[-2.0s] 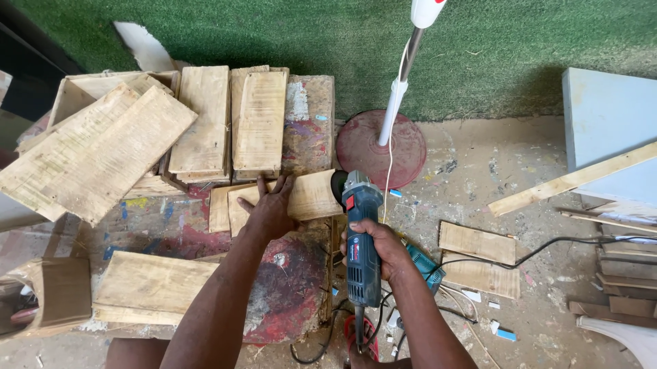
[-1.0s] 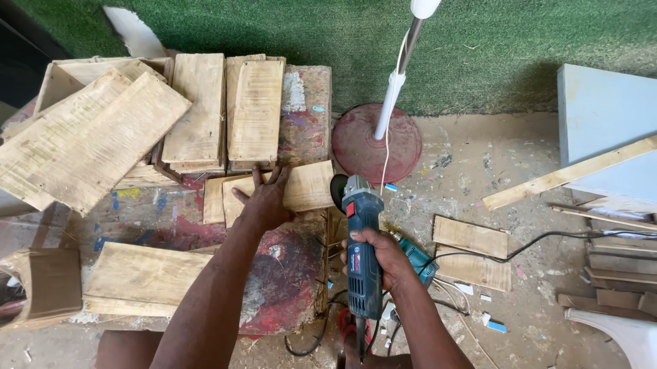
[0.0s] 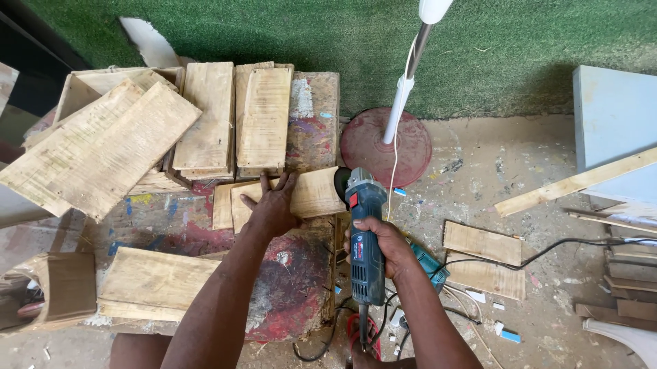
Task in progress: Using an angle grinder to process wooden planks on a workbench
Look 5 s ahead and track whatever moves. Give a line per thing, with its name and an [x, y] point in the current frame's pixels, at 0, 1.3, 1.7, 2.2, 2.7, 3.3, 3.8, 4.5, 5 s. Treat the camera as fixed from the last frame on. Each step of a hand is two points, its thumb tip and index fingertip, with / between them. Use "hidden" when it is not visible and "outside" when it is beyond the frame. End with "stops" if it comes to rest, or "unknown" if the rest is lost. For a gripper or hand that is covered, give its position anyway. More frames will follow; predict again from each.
blue angle grinder: [365, 235] [374, 270] [388, 295] [398, 265] [410, 264] [410, 261] [415, 258] [372, 276] [362, 286]
short wooden plank: [289, 200] [286, 199] [288, 198] [290, 205] [286, 255] [295, 248] [287, 213] [278, 197] [279, 198]
left hand: [302, 226]/[295, 172] [302, 225]/[294, 173] [304, 226]/[293, 170] [307, 226]/[304, 177] [272, 253]/[308, 228] [332, 245]/[296, 200] [307, 245]/[313, 186] [302, 219]/[295, 176] [302, 219]/[290, 175]
right hand: [351, 224]/[346, 230] [360, 263]/[357, 263] [381, 283]/[372, 280] [391, 252]/[384, 257] [406, 248]/[396, 249] [407, 245]/[398, 245] [412, 242]/[402, 242] [365, 265]/[354, 269] [353, 276]/[348, 275]

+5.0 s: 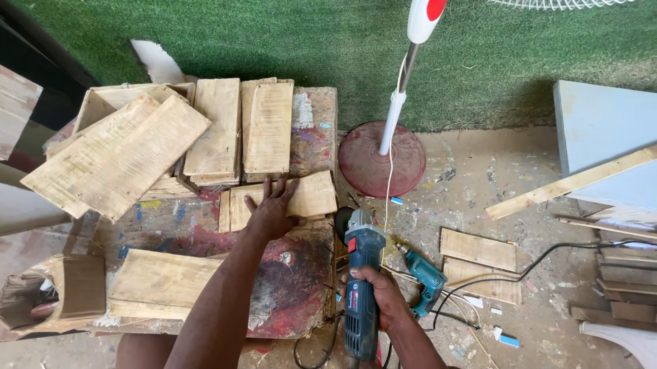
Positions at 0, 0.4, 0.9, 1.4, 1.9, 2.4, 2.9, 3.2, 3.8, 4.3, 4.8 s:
blue angle grinder: [362, 282] [361, 277] [360, 262] [363, 260] [360, 248] [363, 253] [379, 290] [398, 270] [406, 261] [405, 257] [425, 255]
short wooden plank: [283, 201] [284, 201] [285, 200] [286, 205] [287, 205] [286, 206] [289, 205] [289, 217] [178, 223] [189, 236] [189, 236]
short wooden plank: [224, 211] [224, 211] [224, 211] [224, 211] [224, 211] [224, 211] [224, 211] [224, 211] [224, 211] [263, 208] [281, 214]
left hand: [305, 221]/[294, 180] [306, 221]/[294, 180] [305, 221]/[295, 179] [303, 229]/[300, 186] [302, 230]/[302, 187] [303, 229]/[300, 187] [304, 230]/[302, 184] [306, 242]/[309, 191] [205, 249]/[202, 200] [306, 230]/[301, 176] [343, 240]/[351, 183]
right hand: [354, 272]/[349, 272] [352, 266]/[345, 270] [352, 252]/[345, 254] [353, 250]/[346, 251] [346, 237]/[341, 244] [353, 242]/[344, 250] [371, 280]/[364, 279] [394, 260]/[385, 263] [403, 246]/[391, 251] [404, 242]/[391, 247] [427, 238]/[414, 241]

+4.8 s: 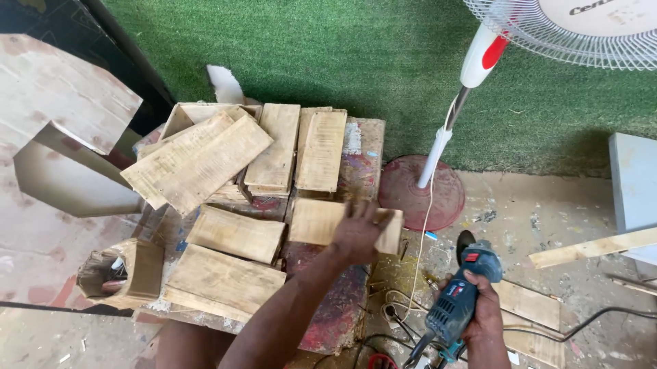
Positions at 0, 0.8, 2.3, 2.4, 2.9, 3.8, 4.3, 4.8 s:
blue angle grinder: [462, 291] [473, 293] [464, 291] [462, 292] [438, 301] [411, 312] [409, 309] [411, 315]
short wooden plank: [345, 225] [318, 233] [252, 221] stops
short wooden plank with nail holes: [226, 278] [226, 278] [342, 235] [343, 235] [351, 235] [344, 231] stops
left hand: [382, 263]/[395, 210] [357, 265]/[370, 214] [346, 225]/[354, 204] [358, 238]/[355, 206] [372, 260]/[359, 214] [355, 224]/[336, 209] [349, 223]/[335, 209] [350, 223]/[337, 209]
right hand: [466, 274]/[452, 276] [476, 274]/[463, 274] [471, 275]/[458, 275] [466, 276]/[452, 277] [435, 286]/[422, 289] [403, 298]/[397, 296] stops

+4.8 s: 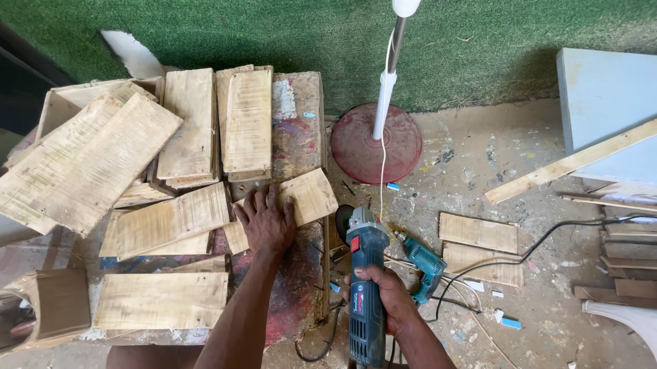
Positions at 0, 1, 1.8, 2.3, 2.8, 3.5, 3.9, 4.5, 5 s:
blue angle grinder: [366, 285] [364, 282] [360, 275] [372, 266] [364, 237] [357, 237] stops
left hand: [290, 199]/[275, 185] [288, 199]/[276, 185] [286, 199]/[276, 185] [285, 200]/[276, 184] [288, 207]/[280, 190] [287, 210]/[283, 193] stops
right hand: [358, 271]/[351, 272] [355, 271]/[349, 271] [348, 264]/[343, 264] [361, 258]/[358, 253] [351, 231]/[350, 234] [345, 230]/[344, 232] stops

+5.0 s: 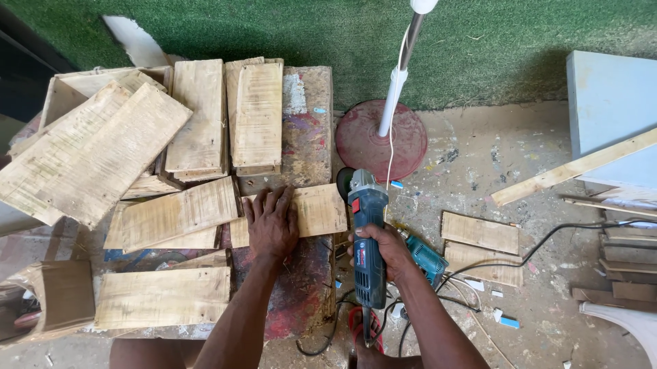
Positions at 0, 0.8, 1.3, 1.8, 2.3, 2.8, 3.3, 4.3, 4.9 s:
blue angle grinder: [368, 237] [371, 249] [367, 232] [368, 239] [369, 243] [370, 250] [372, 259] stops
right hand: [355, 232]/[354, 230] [358, 245]/[356, 241] [353, 228]/[355, 225] [356, 240]/[357, 235] [358, 242]/[357, 237] [358, 250]/[356, 242] [359, 260]/[358, 249] stops

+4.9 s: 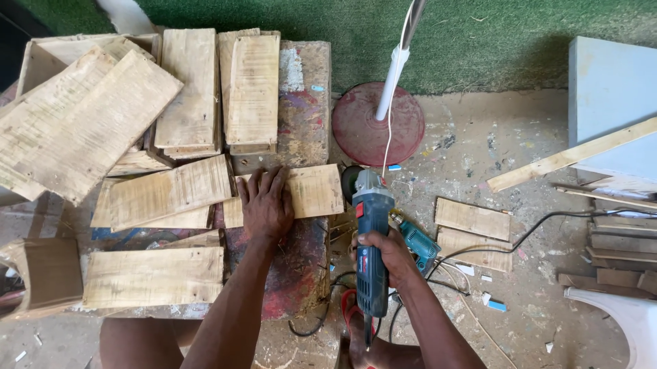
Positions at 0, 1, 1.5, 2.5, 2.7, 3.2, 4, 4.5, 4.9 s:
blue angle grinder: [372, 241] [378, 239] [372, 232] [373, 227] [370, 225] [369, 220] [368, 215] [364, 211] [364, 211]
left hand: [286, 190]/[287, 168] [284, 180]/[280, 160] stops
right hand: [356, 239]/[356, 234] [362, 235]/[365, 233] [358, 230]/[358, 230] [357, 225]/[355, 229] [357, 222]/[356, 225] [355, 219]/[352, 219] [353, 209]/[350, 213] [350, 204]/[347, 208] [348, 203]/[346, 207]

